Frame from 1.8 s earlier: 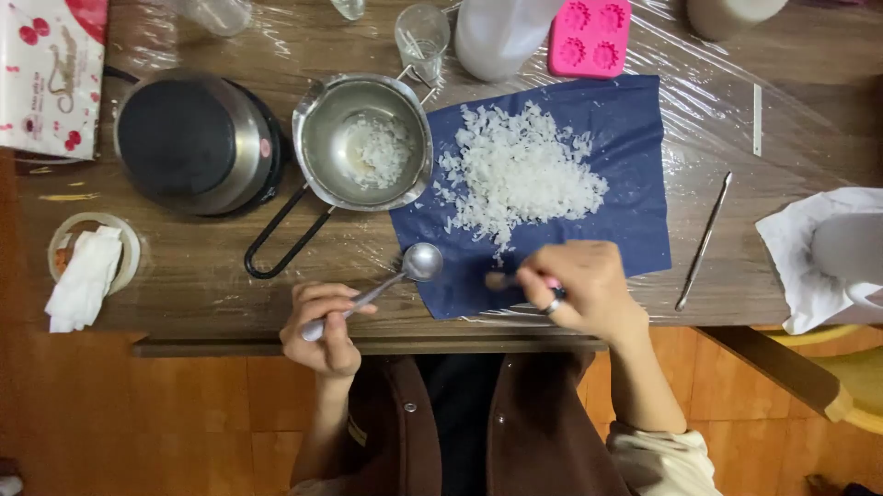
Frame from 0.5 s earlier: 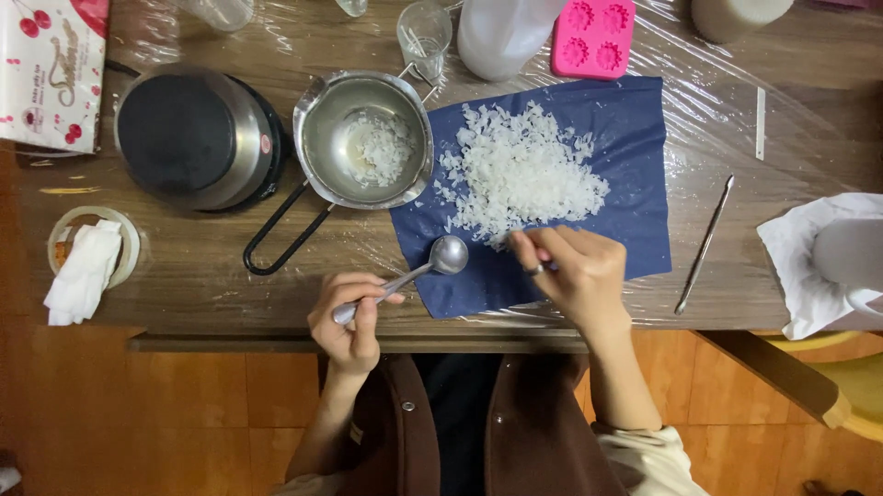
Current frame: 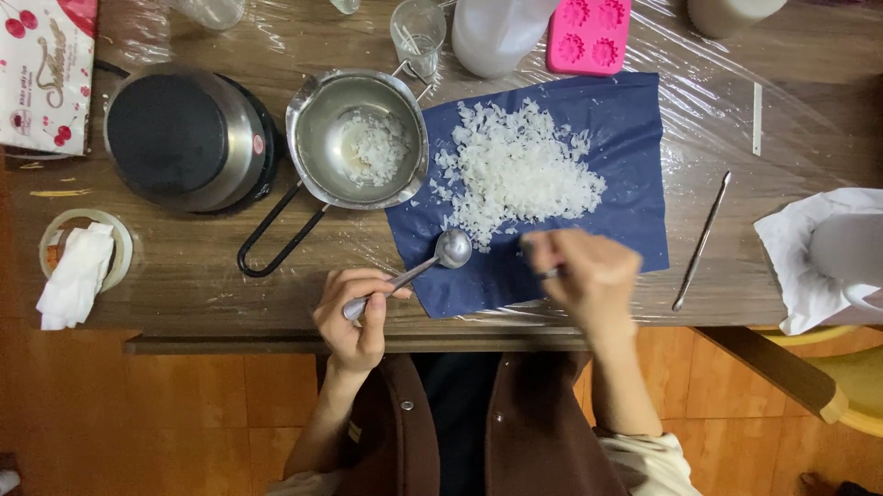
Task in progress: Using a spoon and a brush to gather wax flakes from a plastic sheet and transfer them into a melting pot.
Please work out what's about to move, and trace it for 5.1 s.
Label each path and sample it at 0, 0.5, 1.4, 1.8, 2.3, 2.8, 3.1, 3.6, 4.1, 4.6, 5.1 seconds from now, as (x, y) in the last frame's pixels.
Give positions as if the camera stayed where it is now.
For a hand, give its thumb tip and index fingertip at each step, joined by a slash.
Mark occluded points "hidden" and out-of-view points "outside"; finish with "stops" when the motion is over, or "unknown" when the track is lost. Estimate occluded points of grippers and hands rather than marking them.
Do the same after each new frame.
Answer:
metal spoon: (410, 274) (409, 274) (403, 270) (400, 271) (400, 271) (392, 270) stops
small pink-handled brush: (541, 256) (571, 255) (459, 312) (604, 272) (509, 256) (648, 249) (582, 246) (626, 246) (584, 246) (562, 247) (587, 254)
left hand: (381, 294)/(395, 291) (381, 291)/(394, 289) (361, 284)/(381, 285) (358, 283)/(376, 282) (359, 286)/(376, 284) (350, 282)/(368, 283) (352, 282)/(373, 284) (353, 286)/(373, 285) stops
right hand: (535, 236)/(550, 264) (577, 228)/(584, 266) (455, 310)/(471, 319) (631, 246)/(616, 275) (501, 244)/(511, 261) (690, 217)/(665, 250) (586, 221)/(590, 262) (658, 230)/(648, 260) (589, 224)/(588, 260) (583, 233)/(590, 271) (591, 223)/(594, 265)

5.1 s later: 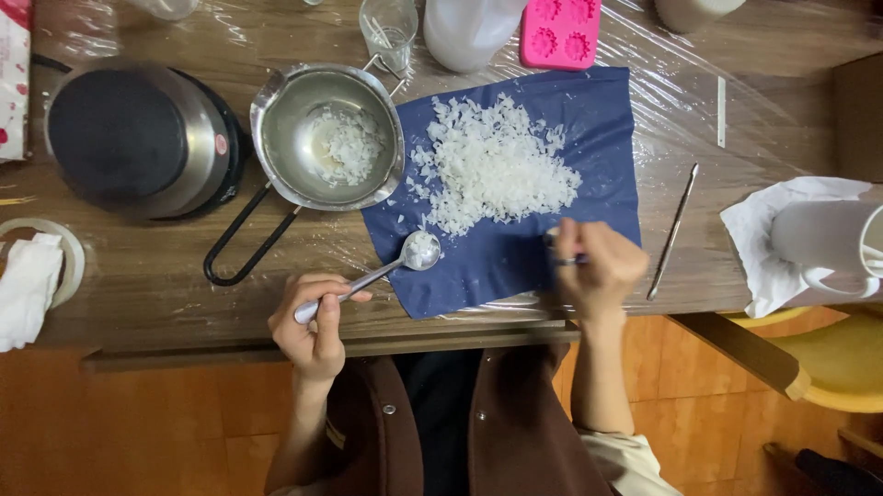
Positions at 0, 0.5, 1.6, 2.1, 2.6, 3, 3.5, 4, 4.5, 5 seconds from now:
metal spoon: (373, 277) (360, 279) (338, 284) (341, 283) (371, 279) (377, 278) (377, 276) (366, 277) (308, 247) (271, 247)
small pink-handled brush: (566, 248) (513, 253) (435, 260) (490, 281) (582, 248) (508, 248) (459, 251) (472, 259) (404, 211) (368, 178)
left hand: (332, 294)/(351, 293) (316, 296)/(336, 295) (287, 312)/(314, 308) (292, 306)/(319, 303) (334, 294)/(353, 291) (338, 294)/(356, 292) (335, 293)/(356, 293) (310, 295)/(343, 290) (251, 290)/(282, 274) (236, 290)/(259, 276)
right hand: (569, 218)/(572, 259) (521, 239)/(523, 267) (435, 250)/(453, 265) (496, 265)/(509, 287) (604, 227)/(605, 260) (506, 233)/(518, 265) (447, 246)/(459, 261) (481, 256)/(485, 269) (391, 214)/(405, 220) (370, 187)/(368, 177)

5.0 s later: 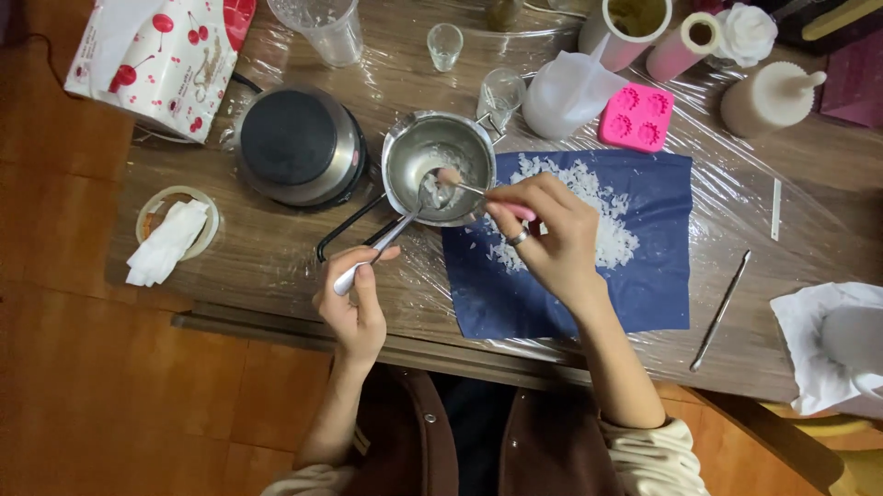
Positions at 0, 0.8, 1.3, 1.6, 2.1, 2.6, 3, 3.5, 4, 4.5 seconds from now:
small pink-handled brush: (486, 194) (473, 209) (487, 205) (484, 207) (482, 206) (491, 208) (487, 208) (485, 215) (492, 212) (480, 219)
right hand: (485, 201)/(486, 194) (474, 223)/(472, 216) (485, 214)/(480, 214) (480, 220)/(478, 218) (481, 219)/(479, 216) (490, 215)/(488, 215) (485, 216)/(482, 216) (483, 223)/(480, 223) (489, 220)/(486, 220) (482, 235)/(480, 232)

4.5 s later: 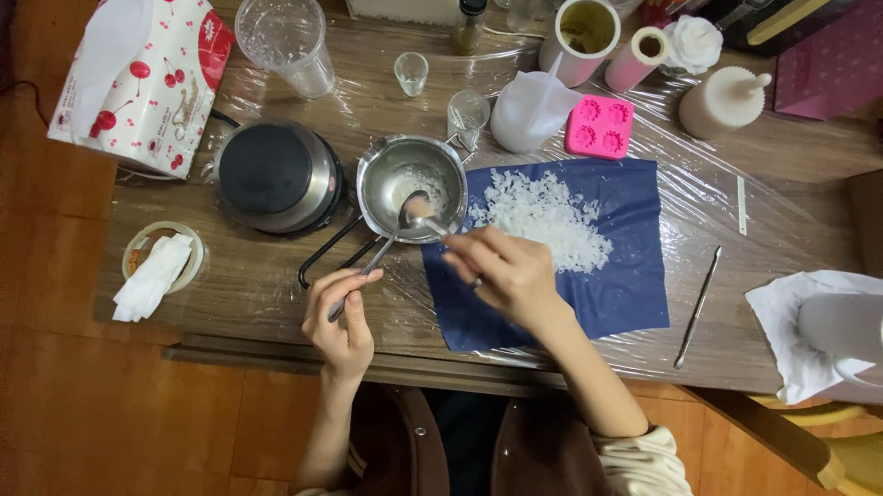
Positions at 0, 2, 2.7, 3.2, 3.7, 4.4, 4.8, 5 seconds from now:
metal spoon: (379, 255) (387, 249) (385, 249) (379, 248) (398, 264) (408, 292) (400, 306) (400, 309)
small pink-handled brush: (448, 234) hidden hidden hidden (561, 333) (516, 306) (534, 287) (496, 296)
left hand: (352, 289)/(367, 277) (357, 287)/(365, 277) (354, 289)/(361, 278) (347, 293)/(354, 279) (361, 305)/(368, 294) (371, 318)/(381, 311) (368, 321)/(378, 319) (371, 326)/(383, 325)

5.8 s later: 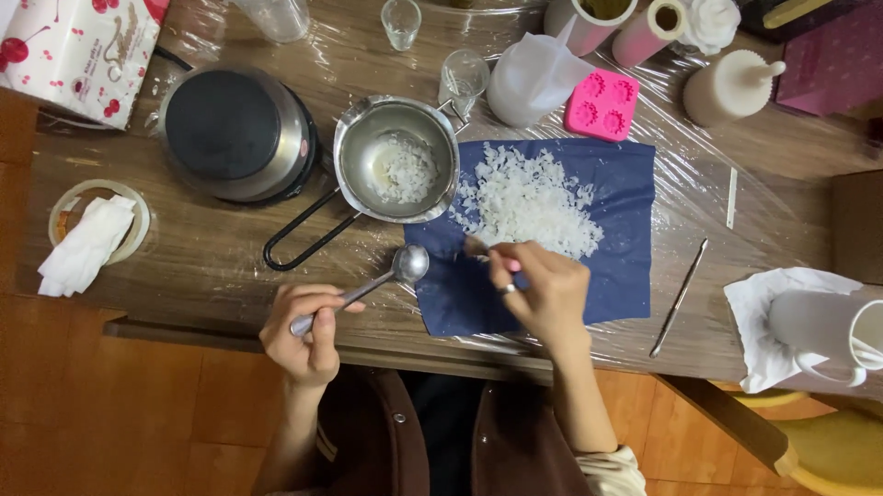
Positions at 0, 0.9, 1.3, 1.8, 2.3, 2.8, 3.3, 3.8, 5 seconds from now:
metal spoon: (364, 289) (363, 290) (372, 288) (377, 283) (369, 284) (373, 282) (420, 284) (426, 281) (427, 281)
small pink-handled brush: (493, 255) (448, 246) (520, 277) (522, 274) (466, 271) (499, 274) (595, 297) (565, 294) (520, 287)
left hand: (329, 310)/(345, 306) (326, 311)/(342, 308) (331, 304)/(346, 302) (336, 300)/(352, 298) (327, 303)/(339, 300) (336, 301)/(348, 296) (387, 299)/(399, 297) stops
right hand: (489, 260)/(491, 258) (449, 262)/(449, 255) (524, 277)/(520, 289) (530, 276)/(522, 282) (476, 287)/(468, 277) (510, 276)/(504, 284) (607, 293)/(597, 302) (578, 294)/(565, 305) (536, 292)/(525, 302)

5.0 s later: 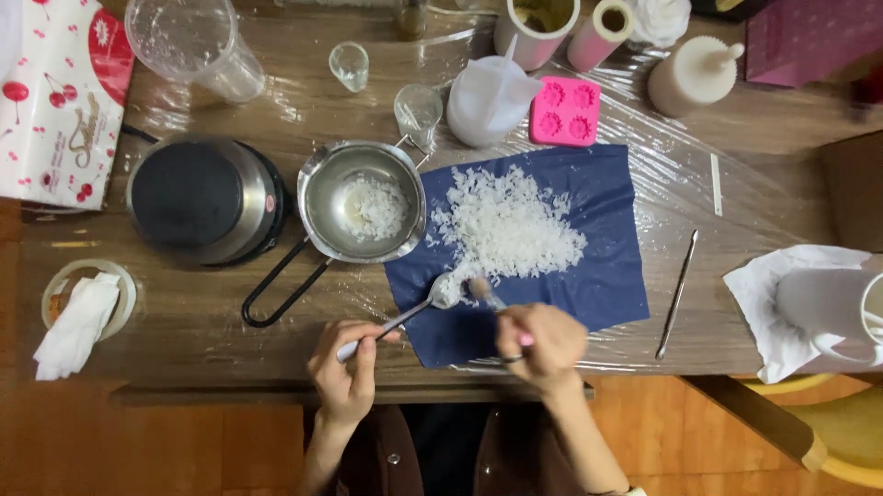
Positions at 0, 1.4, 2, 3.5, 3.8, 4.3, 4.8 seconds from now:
metal spoon: (403, 318) (400, 315) (401, 313) (308, 288) stops
small pink-handled brush: (501, 311) (504, 303) (470, 299) (397, 273) (417, 254) (420, 256) (405, 261)
left hand: (368, 338)/(380, 332) (367, 330)/(379, 327) (364, 331)/(381, 326) (269, 337)/(285, 319) stops
right hand: (517, 315)/(508, 325) (515, 304)/(511, 307) (465, 295)/(466, 302) (405, 294)/(397, 280) (416, 270)/(411, 258) (417, 273)/(413, 258) (409, 281)/(403, 267)

